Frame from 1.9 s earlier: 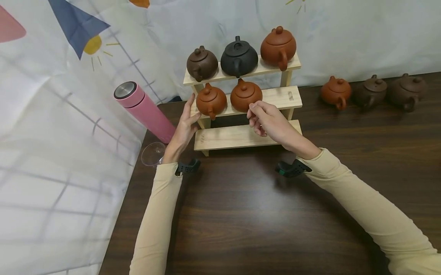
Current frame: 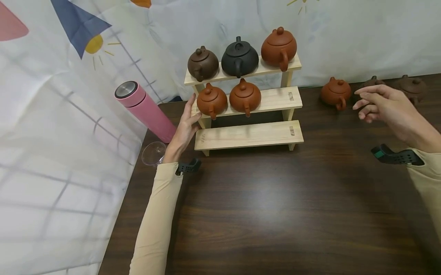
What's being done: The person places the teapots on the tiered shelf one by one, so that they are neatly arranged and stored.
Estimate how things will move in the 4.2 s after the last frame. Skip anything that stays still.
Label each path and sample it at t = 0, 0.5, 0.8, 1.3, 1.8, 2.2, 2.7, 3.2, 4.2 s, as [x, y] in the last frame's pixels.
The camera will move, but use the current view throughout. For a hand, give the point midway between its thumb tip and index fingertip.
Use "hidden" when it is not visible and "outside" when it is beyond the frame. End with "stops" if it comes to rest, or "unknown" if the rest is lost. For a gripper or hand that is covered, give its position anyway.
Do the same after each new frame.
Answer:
larger orange-red clay teapot: [336, 92] [336, 92] [335, 90] [334, 91] [335, 90] [334, 91] [335, 74] [305, 87] [284, 92]
right hand: [353, 91] [333, 107] [329, 106] [328, 102] [327, 102] [327, 105] [332, 98] [308, 109] [282, 113]

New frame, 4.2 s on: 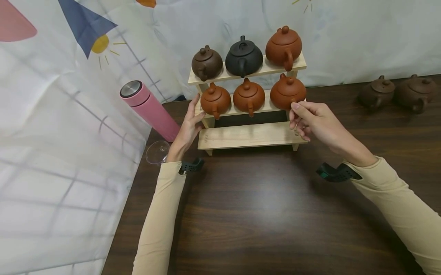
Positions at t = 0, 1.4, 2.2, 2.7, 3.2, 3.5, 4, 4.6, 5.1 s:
small dark brown clay teapot: [378, 92] [378, 92] [378, 92] [377, 91] [376, 88] [375, 87] [343, 71] [234, 144] [225, 139]
right hand: [286, 113] [310, 104] [371, 101] [367, 100] unknown

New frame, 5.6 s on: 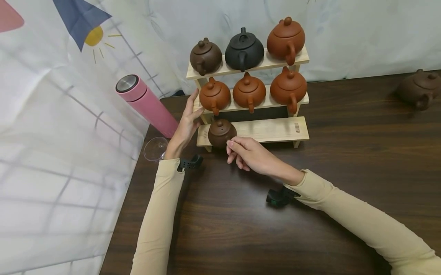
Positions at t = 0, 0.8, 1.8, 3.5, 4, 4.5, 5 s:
larger dark brown clay teapot: [420, 88] [420, 88] [420, 88] [420, 88] [418, 87] [416, 87] [379, 62]
right hand: [221, 150] [200, 152] [231, 152] unknown

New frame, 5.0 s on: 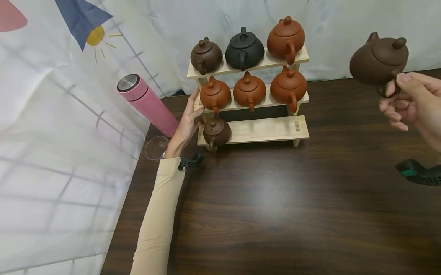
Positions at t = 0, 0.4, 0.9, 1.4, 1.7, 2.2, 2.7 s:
larger dark brown clay teapot: [379, 61] [317, 99] [276, 142] [282, 127] [280, 126] stops
right hand: [391, 88] [340, 128] [293, 165] [286, 148] [281, 148] [274, 148] [277, 150]

